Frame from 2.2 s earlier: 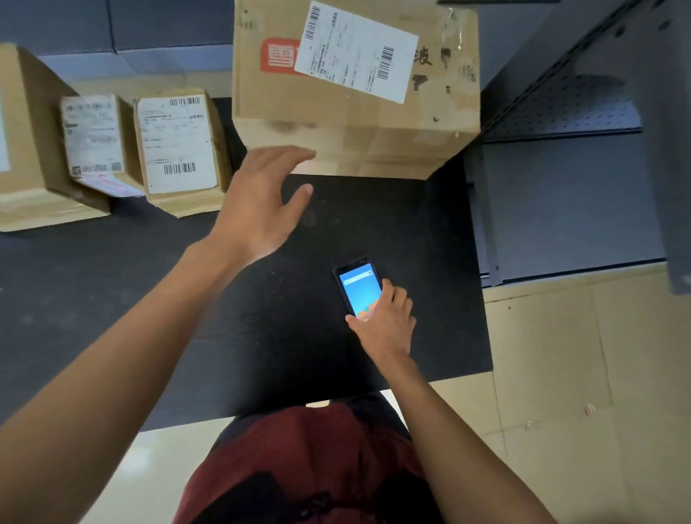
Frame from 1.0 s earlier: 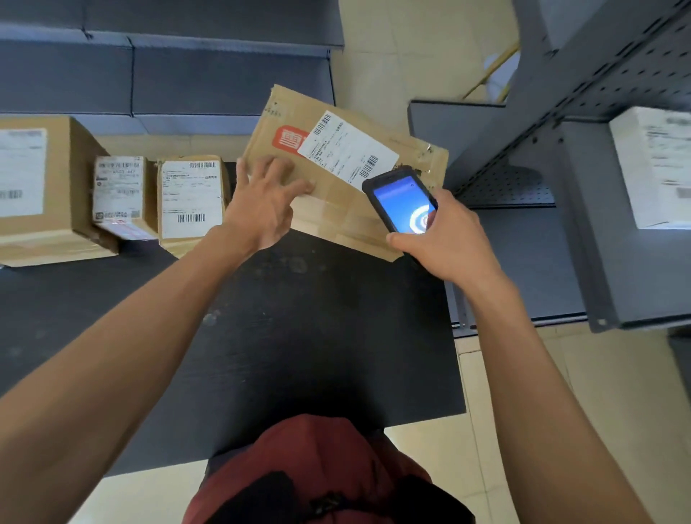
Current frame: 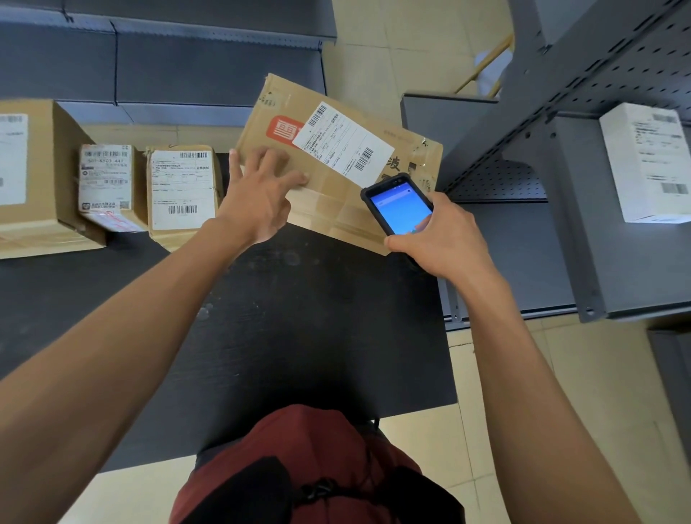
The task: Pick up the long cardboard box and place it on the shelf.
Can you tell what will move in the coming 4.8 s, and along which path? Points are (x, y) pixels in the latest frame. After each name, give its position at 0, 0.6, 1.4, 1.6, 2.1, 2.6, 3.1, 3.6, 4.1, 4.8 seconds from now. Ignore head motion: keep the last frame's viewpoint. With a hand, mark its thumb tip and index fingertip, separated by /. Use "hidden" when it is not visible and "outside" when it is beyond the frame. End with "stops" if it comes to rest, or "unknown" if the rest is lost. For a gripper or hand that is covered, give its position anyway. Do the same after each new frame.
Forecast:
long cardboard box with red logo: (337, 164) (337, 165) (342, 166) (342, 166) (342, 166) (344, 161) (345, 191) (405, 266) (560, 434) (661, 427)
black handheld scanner phone: (401, 210) (409, 217) (342, 326) (344, 329) (350, 331) stops
left hand: (279, 202)/(298, 179) (281, 203)/(298, 179) (268, 262)/(270, 225) (266, 265)/(267, 231) (264, 231)/(254, 185) (277, 189)/(238, 125) (273, 203)/(248, 142) (323, 268)/(313, 205) (474, 421)/(492, 366) (583, 415)/(605, 366)
right hand: (386, 242)/(416, 213) (395, 249)/(426, 220) (337, 355)/(363, 314) (339, 358)/(364, 319) (372, 280)/(410, 250) (379, 225)/(421, 186) (383, 256)/(435, 220) (434, 337)/(497, 311) (569, 512)/(639, 496) (664, 503)/outside

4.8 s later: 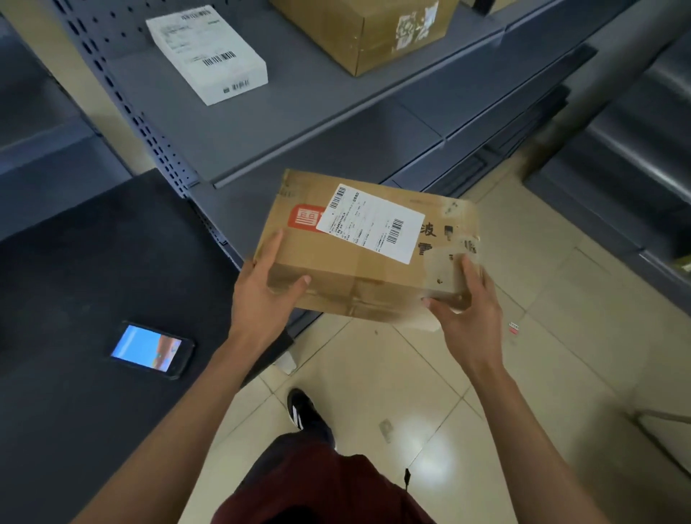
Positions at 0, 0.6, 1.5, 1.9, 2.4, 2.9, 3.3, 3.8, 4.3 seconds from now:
long cardboard box with red logo: (367, 244) (355, 214) (333, 190) (311, 182) (291, 157) (275, 136) (266, 127) (268, 165) (268, 165)
left hand: (305, 277)/(275, 226) (322, 249)/(284, 210) (334, 232)/(295, 210) (312, 226)/(278, 205) (287, 215)/(259, 190) (270, 190)/(243, 164) (267, 177)/(240, 151) (271, 190)/(240, 161) (294, 229)/(254, 214)
right hand: (425, 302)/(464, 256) (425, 243)/(443, 194) (413, 189)/(415, 144) (387, 177)/(392, 143) (361, 169)/(371, 129) (342, 146)/(351, 107) (335, 135)/(344, 94) (347, 149)/(349, 115) (327, 203)/(312, 178)

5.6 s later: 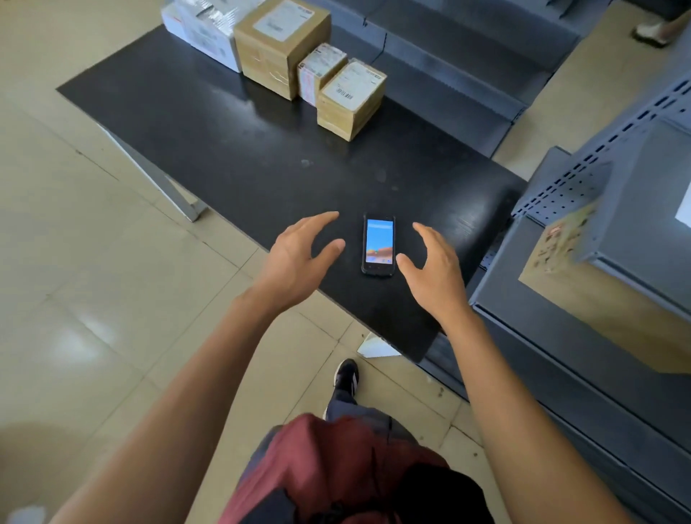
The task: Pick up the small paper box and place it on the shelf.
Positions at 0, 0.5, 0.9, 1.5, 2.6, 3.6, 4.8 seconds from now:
black handheld scanner phone: (379, 244) (379, 244) (380, 243) (378, 248) (376, 156) (339, 124) (323, 175)
left hand: (338, 237)/(333, 211) (337, 212)/(336, 191) (313, 185)/(320, 168) (350, 194)/(360, 184) (331, 96)/(339, 87) (312, 107)/(326, 96) (305, 108)/(318, 99)
right hand: (401, 254)/(416, 224) (386, 240)/(400, 220) (362, 249)/(397, 235) (360, 258)/(398, 244) (349, 146)/(394, 149) (314, 113)/(357, 120) (302, 180)/(340, 173)

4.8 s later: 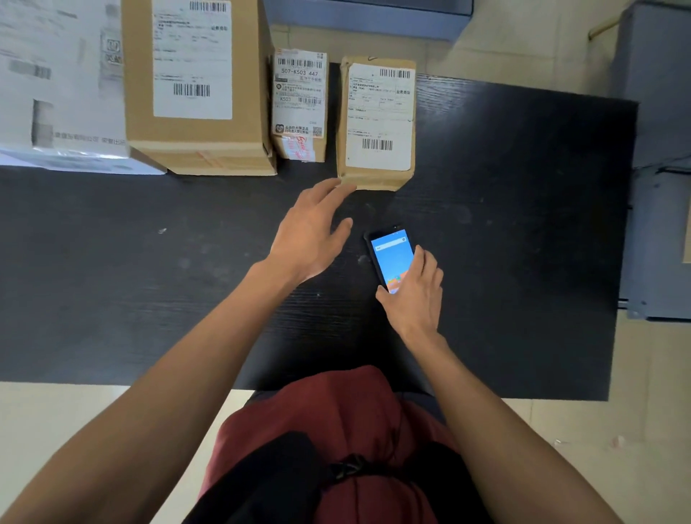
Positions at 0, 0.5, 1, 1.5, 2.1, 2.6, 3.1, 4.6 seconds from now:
small brown box with white label: (377, 122) (377, 122) (377, 124) (453, 149) outside outside outside outside
left hand: (346, 218)/(349, 184) (348, 189)/(341, 141) (358, 196)/(348, 150) (410, 223)/(415, 174) (627, 428)/(690, 398) outside outside outside
right hand: (380, 291)/(419, 251) (379, 206)/(420, 158) (366, 187)/(392, 134) (433, 212)/(468, 168) (639, 429)/outside outside outside outside

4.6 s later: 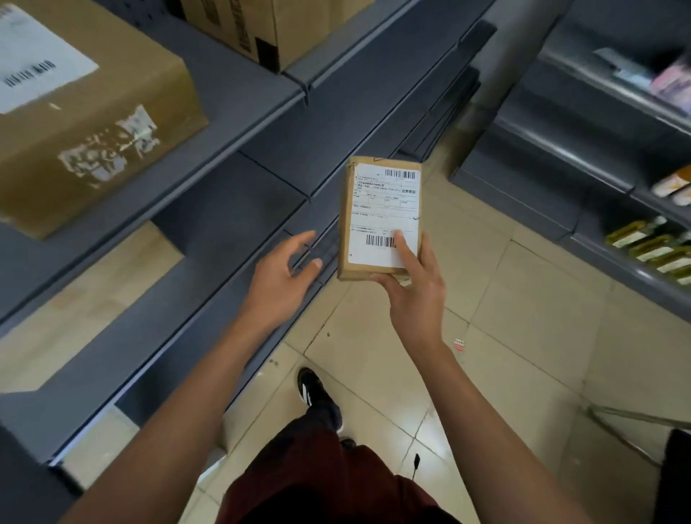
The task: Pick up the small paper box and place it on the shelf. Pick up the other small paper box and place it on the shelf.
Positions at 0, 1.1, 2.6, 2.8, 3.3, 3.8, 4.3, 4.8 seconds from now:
small brown box with white label: (382, 217) (313, 165) (233, 162) (229, 160) (231, 166) stops
left hand: (317, 259)/(314, 232) (310, 220)/(289, 208) (246, 207)/(229, 194) (244, 206)/(226, 192) (250, 207)/(231, 195) (254, 217)/(229, 204) (203, 318)/(162, 317) outside
right hand: (376, 273)/(398, 232) (337, 197)/(328, 162) (246, 177)/(244, 150) (241, 175)/(238, 146) (256, 181)/(252, 142) (274, 202)/(257, 184) (227, 281)/(190, 267) outside

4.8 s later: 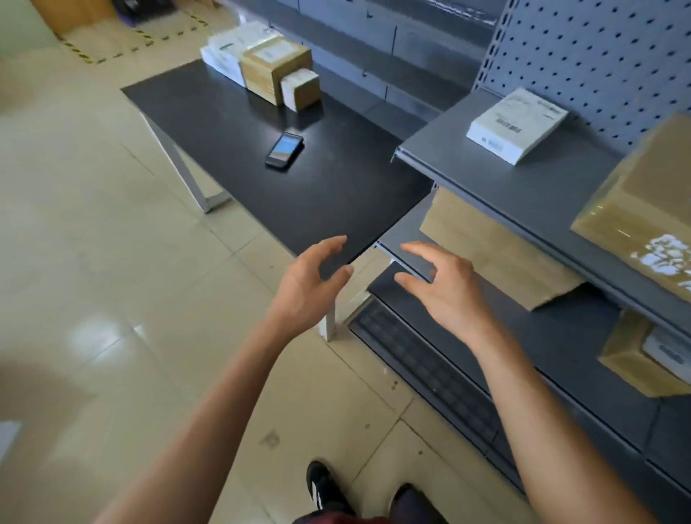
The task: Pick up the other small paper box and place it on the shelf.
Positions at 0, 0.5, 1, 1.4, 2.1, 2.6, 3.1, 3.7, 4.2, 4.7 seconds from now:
black handheld scanner phone: (285, 150) (285, 150) (285, 150) (285, 150) (285, 150) (285, 150) (285, 150) (286, 147) (289, 147) (292, 99)
left hand: (348, 266)/(345, 239) (276, 196)/(269, 175) (195, 160)/(186, 143) (150, 124)/(146, 107) (154, 93)/(158, 83) (204, 65)/(209, 56) (247, 72)/(257, 65) (262, 64)/(274, 59) (277, 79)/(287, 76) (276, 92)/(288, 85)
right hand: (399, 276)/(402, 245) (319, 203)/(316, 180) (241, 152)/(237, 133) (197, 125)/(199, 113) (214, 111)/(220, 107) (263, 106)/(270, 104) (274, 115)/(286, 112) (267, 147)/(299, 150) (270, 148)/(302, 149) (275, 99)/(307, 101)

